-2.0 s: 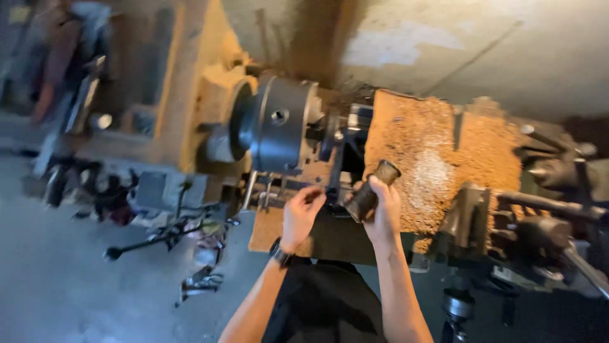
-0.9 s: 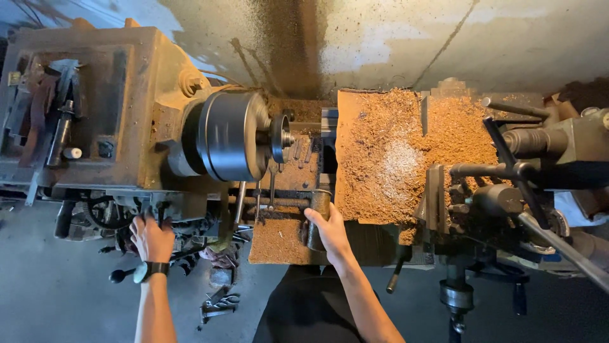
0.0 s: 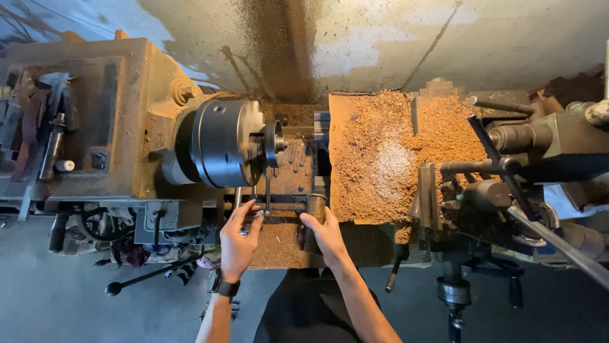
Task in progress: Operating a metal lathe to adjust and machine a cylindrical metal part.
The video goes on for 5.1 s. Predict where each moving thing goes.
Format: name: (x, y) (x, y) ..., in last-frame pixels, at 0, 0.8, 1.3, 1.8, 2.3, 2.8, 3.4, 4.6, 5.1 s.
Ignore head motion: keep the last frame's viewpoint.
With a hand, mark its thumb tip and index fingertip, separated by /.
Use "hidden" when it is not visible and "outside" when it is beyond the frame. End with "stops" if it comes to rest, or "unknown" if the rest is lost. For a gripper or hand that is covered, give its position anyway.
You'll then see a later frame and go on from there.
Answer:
brass cylindrical tapping bar: (313, 222) (307, 123) (307, 104) (320, 158) (307, 207) (308, 220) (305, 223) (311, 223) (311, 220)
left hand: (260, 217)/(254, 200) (264, 160)/(270, 139) (265, 163)/(271, 140) (264, 162)/(268, 145) (157, 230)/(151, 239) (166, 218)/(158, 234) (170, 229)/(152, 217) (275, 207)/(269, 190) (262, 181)/(232, 144)
right hand: (303, 215)/(306, 211) (293, 125)/(305, 116) (287, 107)/(302, 100) (319, 141)/(322, 147) (299, 197)/(304, 197) (299, 208)/(306, 210) (295, 211)/(301, 212) (302, 210)/(306, 212) (301, 208)/(306, 211)

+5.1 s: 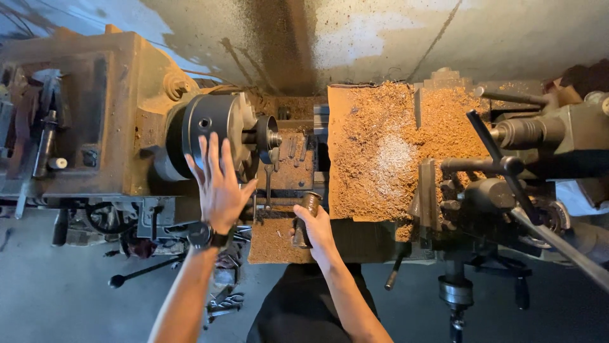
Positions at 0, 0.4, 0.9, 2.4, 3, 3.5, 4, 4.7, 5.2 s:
brass cylindrical tapping bar: (306, 218) (312, 185) (331, 152) (315, 156) (293, 216) (295, 226) (294, 226) (304, 187) (294, 105)
left hand: (256, 179)/(223, 141) (243, 165)/(216, 112) (262, 142)/(249, 101) (267, 167)/(257, 124) (157, 218)/(149, 230) (156, 225)/(153, 212) (196, 222)/(188, 211) (261, 170)/(248, 142) (259, 151)/(261, 128)
right hand: (296, 206)/(302, 209) (311, 180)/(318, 170) (327, 144)/(338, 136) (315, 137)/(315, 144) (284, 202)/(288, 205) (284, 211)/(289, 211) (283, 214)/(289, 215) (292, 188)/(302, 163) (285, 108)/(294, 96)

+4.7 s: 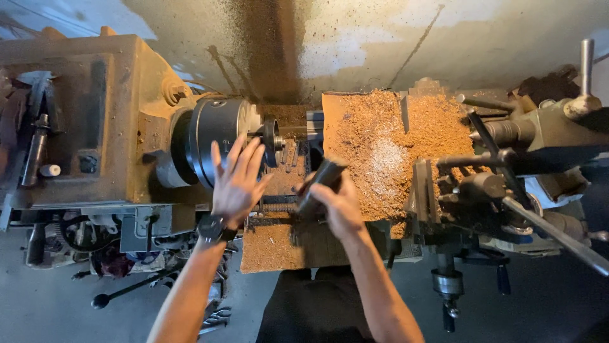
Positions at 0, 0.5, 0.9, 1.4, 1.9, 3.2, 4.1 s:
brass cylindrical tapping bar: (320, 188) (300, 112) (306, 95) (314, 150) (296, 219) (301, 235) (299, 245)
left hand: (271, 174)/(260, 147) (268, 155)/(270, 133) (264, 153)/(269, 132) (276, 169)/(272, 134) (156, 240)/(141, 245) (174, 228)/(148, 229) (160, 246)/(144, 237)
right hand: (310, 189)/(316, 165) (291, 114)/(299, 102) (294, 103)/(301, 83) (307, 140)/(311, 139) (286, 213)/(290, 211) (288, 226)/(289, 223) (290, 246)/(295, 237)

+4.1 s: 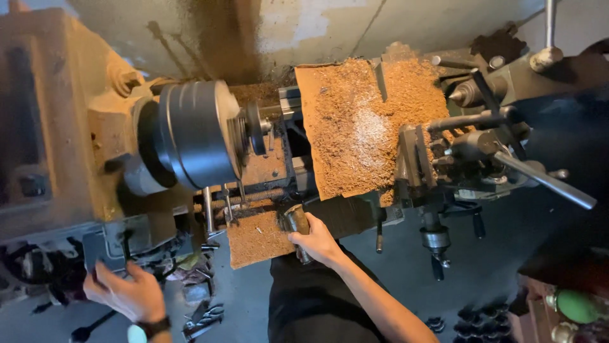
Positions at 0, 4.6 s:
brass cylindrical tapping bar: (300, 232) (265, 266)
left hand: (144, 263)/(122, 258) (281, 273)/(278, 261)

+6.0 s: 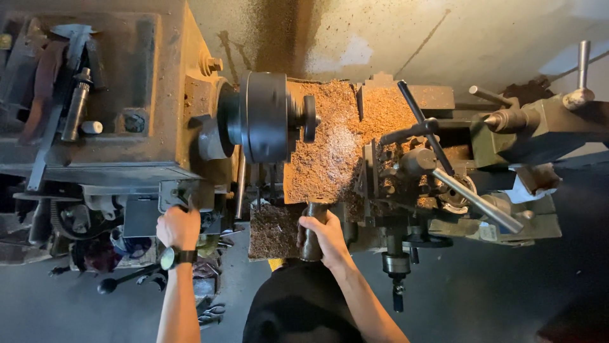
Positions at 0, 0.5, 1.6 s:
left hand: (191, 197)/(182, 213) (185, 217)/(172, 206) (278, 203)/(273, 191)

